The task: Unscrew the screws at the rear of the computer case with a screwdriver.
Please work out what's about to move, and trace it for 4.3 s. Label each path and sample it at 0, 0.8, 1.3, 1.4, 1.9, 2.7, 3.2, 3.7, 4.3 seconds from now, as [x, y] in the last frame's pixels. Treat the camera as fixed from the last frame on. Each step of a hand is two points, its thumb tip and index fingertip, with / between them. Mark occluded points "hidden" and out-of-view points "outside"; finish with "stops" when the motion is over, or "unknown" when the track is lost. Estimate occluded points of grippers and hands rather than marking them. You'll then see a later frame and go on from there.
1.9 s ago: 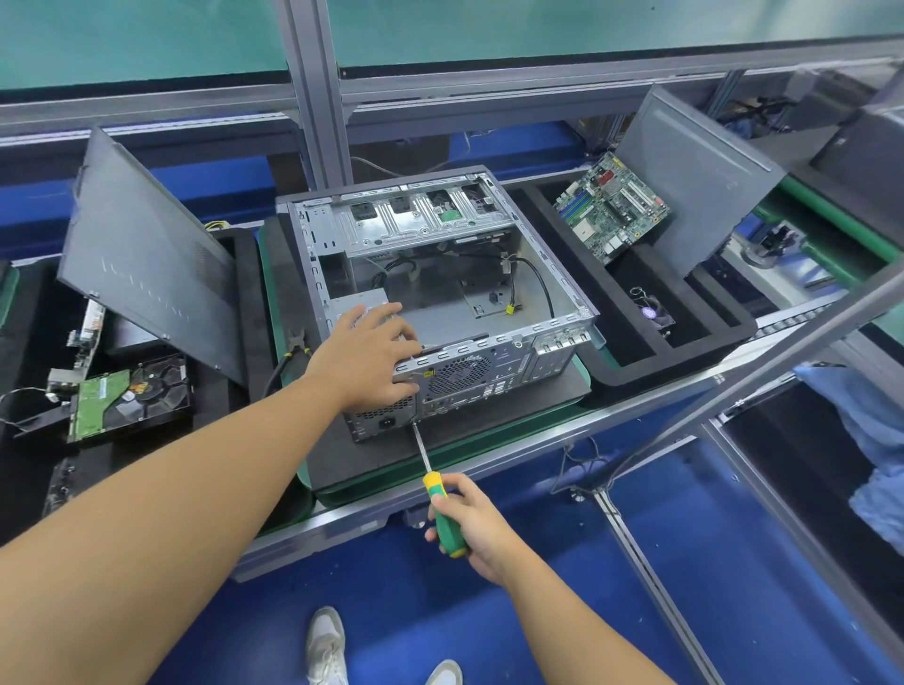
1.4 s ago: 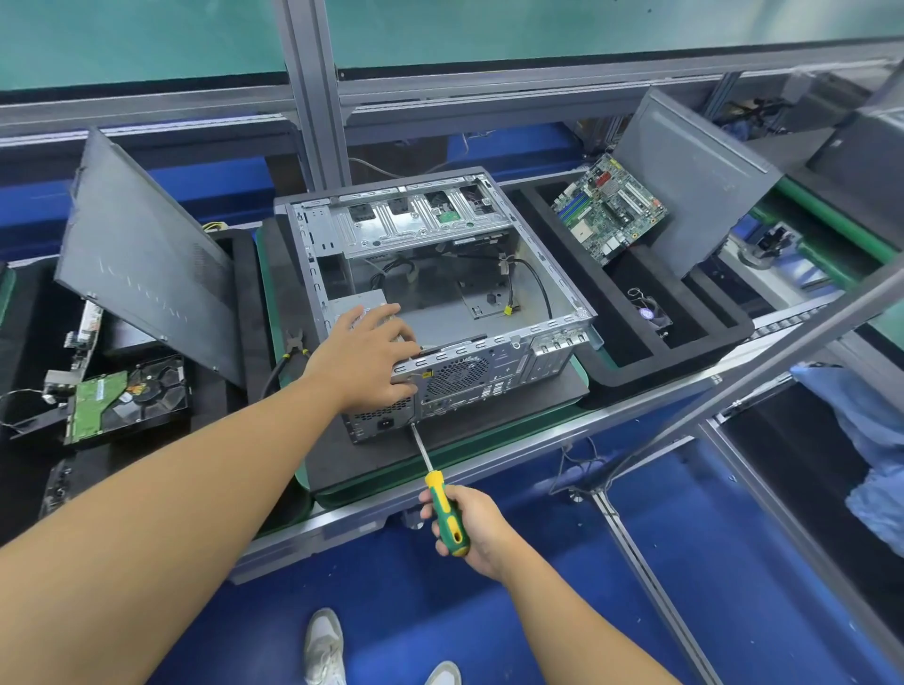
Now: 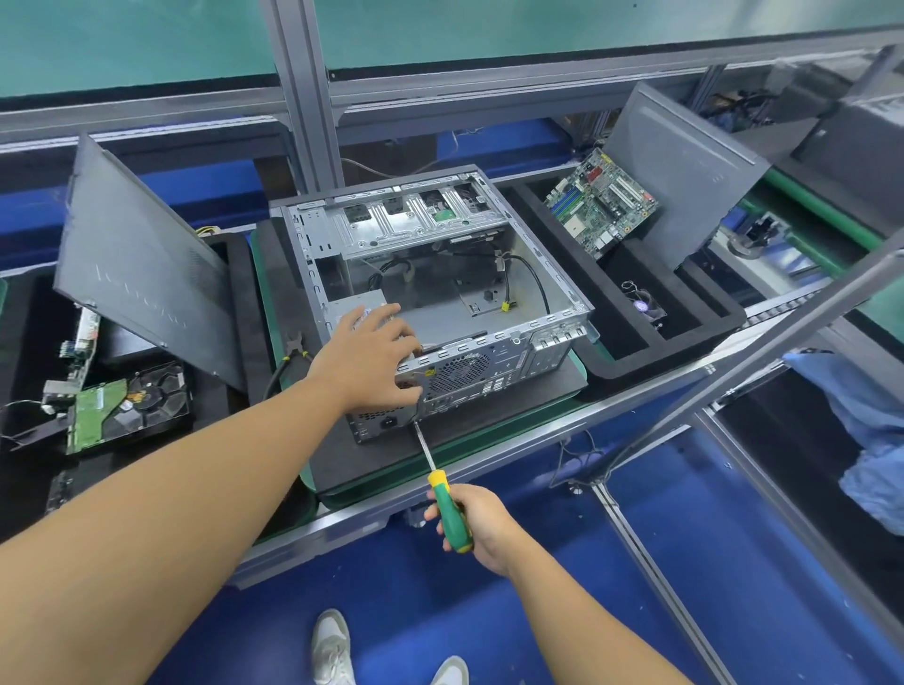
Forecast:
green and yellow screwdriver: [442, 490] [442, 489] [441, 485] [444, 486] [452, 479] [517, 465] [563, 385] [662, 293] [608, 287]
left hand: [422, 386]/[415, 351] [397, 353]/[420, 348] [393, 398]/[413, 409] [402, 449]/[413, 465] [421, 424]/[417, 431] [425, 422]/[432, 431] [527, 383]/[540, 404] [629, 252]/[632, 277] [595, 242]/[582, 251]
right hand: [447, 495]/[427, 503] [449, 496]/[430, 499] [448, 487]/[431, 499] [448, 488]/[435, 495] [444, 492]/[450, 474] [504, 482]/[508, 484] [535, 385]/[531, 384] [639, 307]/[638, 314] [606, 305]/[605, 303]

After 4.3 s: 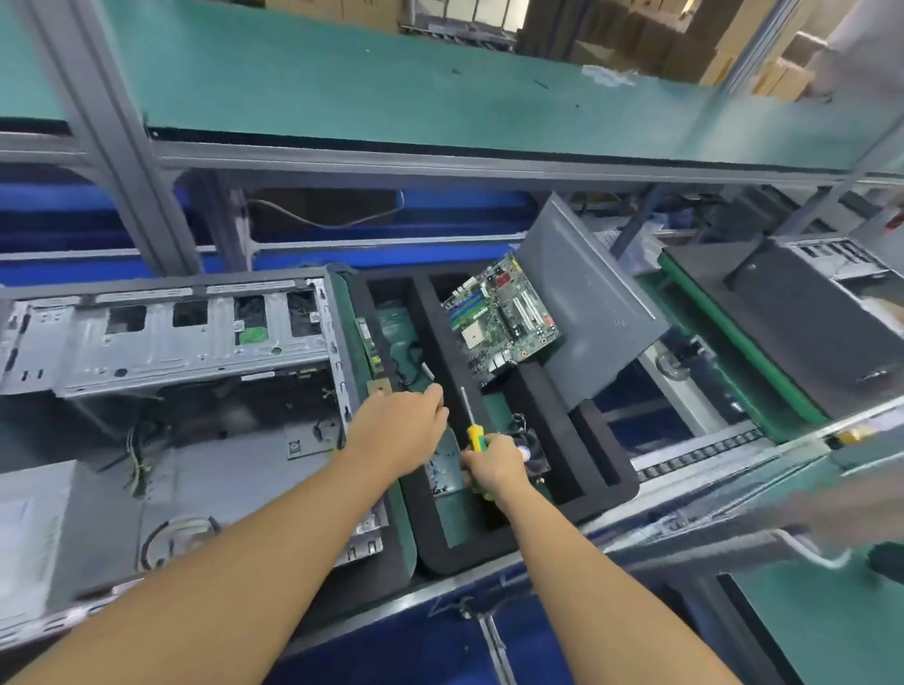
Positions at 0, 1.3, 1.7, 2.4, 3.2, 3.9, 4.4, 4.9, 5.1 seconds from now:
green and yellow screwdriver: [476, 438] [96, 589] outside outside outside outside outside outside outside
left hand: [440, 403]/[427, 407] outside/[68, 539] outside/[65, 567] outside/[62, 576] outside/[60, 578] outside/[57, 579] outside/[58, 578] outside/[57, 576] outside/[55, 577]
right hand: [470, 461]/[469, 458] [88, 573]/[64, 576] outside outside outside outside outside outside outside

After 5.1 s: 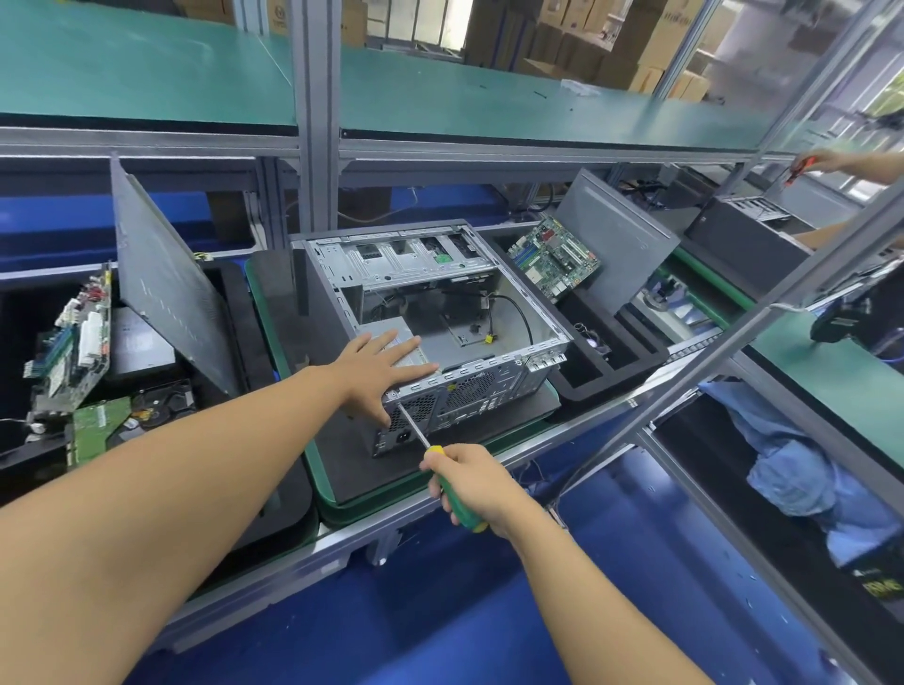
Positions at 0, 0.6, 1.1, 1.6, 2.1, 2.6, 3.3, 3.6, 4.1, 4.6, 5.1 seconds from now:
green and yellow screwdriver: [436, 452] [437, 457] [437, 465] [444, 457] [438, 457] [432, 457] [433, 470] [432, 471] [433, 461] [430, 467] [434, 460]
right hand: [427, 455]/[426, 475] [429, 461]/[445, 471] [434, 455]/[419, 477] [434, 458]/[448, 462] [425, 464]/[429, 472] [426, 457]/[427, 472] [429, 456]/[420, 476] [428, 454]/[420, 473] [417, 463]/[436, 463] [429, 455]/[417, 457] [418, 458]/[421, 463]

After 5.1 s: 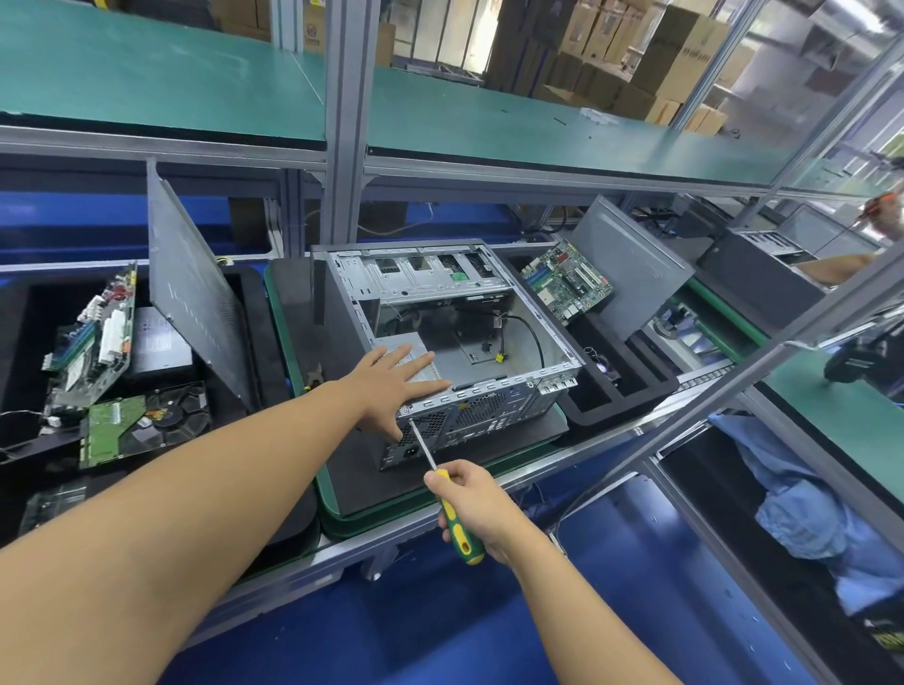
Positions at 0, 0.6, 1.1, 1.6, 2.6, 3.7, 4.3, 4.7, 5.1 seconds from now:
right hand: [427, 475]/[429, 481] [428, 475]/[436, 488] [437, 477]/[426, 499] [429, 485]/[442, 490] [431, 483]/[437, 492] [433, 484]/[433, 495] [435, 493]/[439, 496] [451, 483]/[429, 508] [434, 490]/[448, 492]

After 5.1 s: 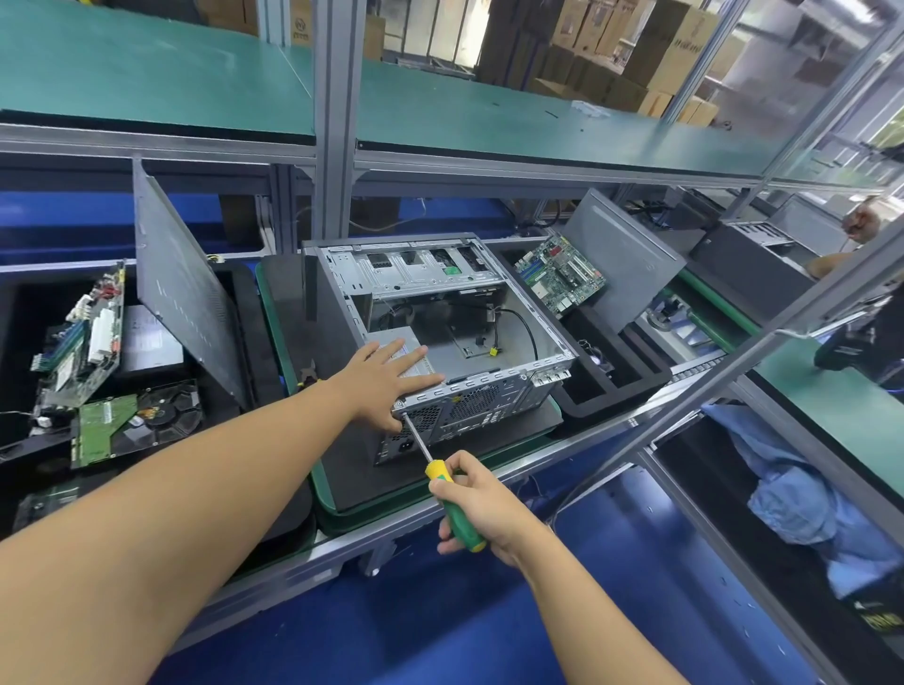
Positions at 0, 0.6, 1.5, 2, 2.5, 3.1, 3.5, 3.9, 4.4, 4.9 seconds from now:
right hand: [428, 483]/[443, 485] [434, 484]/[436, 489] [429, 483]/[439, 483] [441, 480]/[419, 501] [425, 484]/[439, 486] [443, 478]/[429, 493] [430, 480]/[441, 482] [442, 482]/[421, 501] [430, 478]/[440, 486] [433, 477]/[437, 487]

